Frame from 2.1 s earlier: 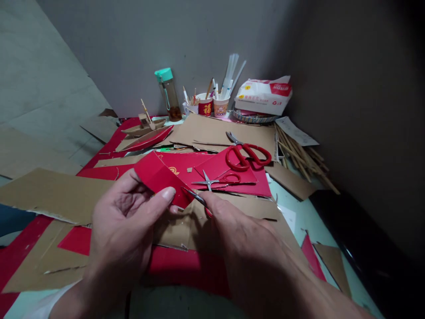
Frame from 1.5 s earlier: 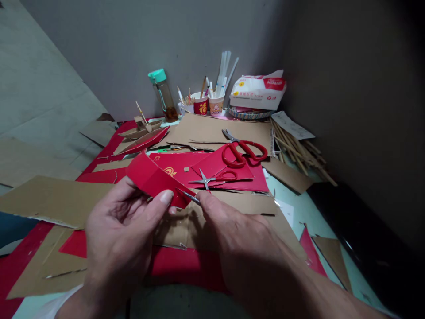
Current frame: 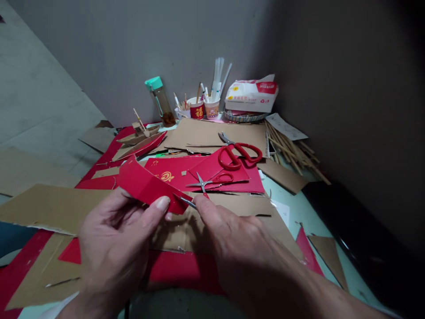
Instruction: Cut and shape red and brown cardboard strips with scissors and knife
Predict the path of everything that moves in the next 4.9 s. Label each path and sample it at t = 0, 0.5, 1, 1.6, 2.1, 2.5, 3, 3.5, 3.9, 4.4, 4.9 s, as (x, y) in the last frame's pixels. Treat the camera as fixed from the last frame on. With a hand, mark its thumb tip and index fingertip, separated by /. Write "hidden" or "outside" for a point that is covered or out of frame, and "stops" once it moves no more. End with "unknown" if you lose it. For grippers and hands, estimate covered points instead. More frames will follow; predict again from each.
red cardboard strip: (151, 186) (150, 186) (150, 185) (151, 184) (156, 185) (159, 189) (159, 191) (160, 189) stops
left hand: (176, 196)/(164, 186) (172, 196)/(163, 191) (169, 198)/(164, 203) (168, 198)/(158, 201) (171, 190)/(157, 186) (179, 198)/(165, 194) (175, 200)/(162, 202) (172, 199)/(165, 202) (177, 200)/(168, 201) (178, 202)/(168, 204) (170, 201)/(162, 215)
right hand: (212, 239)/(187, 208) (214, 237)/(189, 209) (212, 235)/(190, 210) (217, 234)/(193, 212) (213, 227)/(190, 220) (213, 227)/(191, 226) (211, 233)/(195, 223) (211, 233)/(193, 214) (212, 231)/(193, 213) (214, 230)/(195, 215) (212, 228)/(197, 218)

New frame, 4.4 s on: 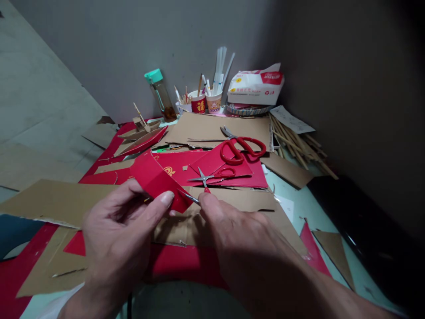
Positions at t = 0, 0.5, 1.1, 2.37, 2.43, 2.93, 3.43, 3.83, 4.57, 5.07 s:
red cardboard strip: (159, 182) (157, 180) (149, 179) (126, 165) (140, 168) (175, 183) (181, 209) (187, 215) (186, 188) (181, 186)
dark utility knife: (197, 201) (197, 200) (195, 203) (193, 205) (200, 202) (219, 185) (225, 190) (228, 182) (232, 166) (204, 198)
left hand: (178, 196)/(168, 198) (171, 195)/(162, 209) (169, 200)/(161, 204) (148, 175)/(126, 183) (149, 174)/(129, 180) (176, 188)/(157, 183) unknown
right hand: (215, 224)/(196, 209) (213, 223)/(198, 213) (216, 225)/(201, 225) (218, 230)/(198, 229) (215, 220)/(199, 227) (197, 197)/(211, 220) (207, 205)/(232, 226) (206, 202)/(221, 219) (229, 185)/(223, 207) (217, 213)/(196, 214)

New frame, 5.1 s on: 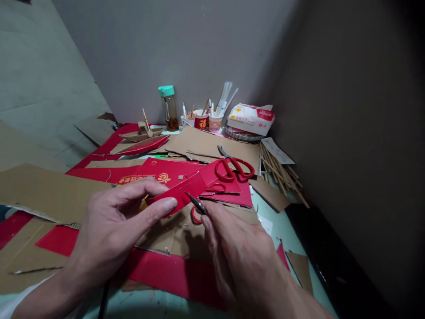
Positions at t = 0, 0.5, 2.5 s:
dark utility knife: (200, 206) (202, 203) (235, 242)
right hand: (209, 221)/(191, 220) (213, 224)/(198, 230) (258, 281)/(241, 273)

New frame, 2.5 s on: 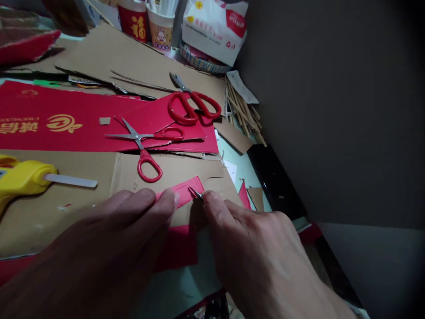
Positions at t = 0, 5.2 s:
dark utility knife: (200, 196) (199, 208)
right hand: (226, 226)/(208, 225) (214, 235)/(201, 242)

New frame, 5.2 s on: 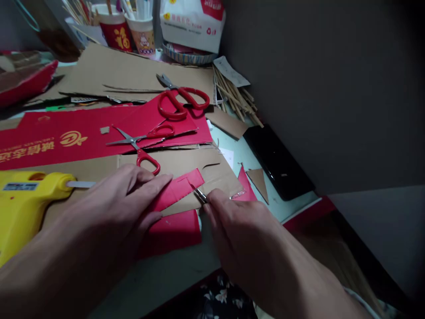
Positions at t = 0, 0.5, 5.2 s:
red cardboard strip: (170, 192) (155, 186) (191, 242)
dark utility knife: (201, 196) (202, 186) (180, 182)
left hand: (155, 199)/(166, 176) (141, 198)/(140, 194) (133, 235)/(169, 205)
right hand: (218, 218)/(206, 225) (218, 205)/(208, 223) (181, 209)/(179, 200)

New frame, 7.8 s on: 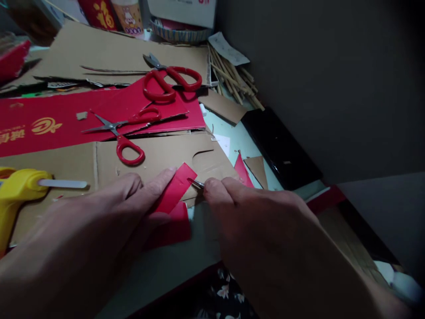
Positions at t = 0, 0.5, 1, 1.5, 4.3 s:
red cardboard strip: hidden (142, 222) hidden (94, 245) (136, 243)
dark utility knife: (210, 171) (216, 156) hidden (176, 162) hidden

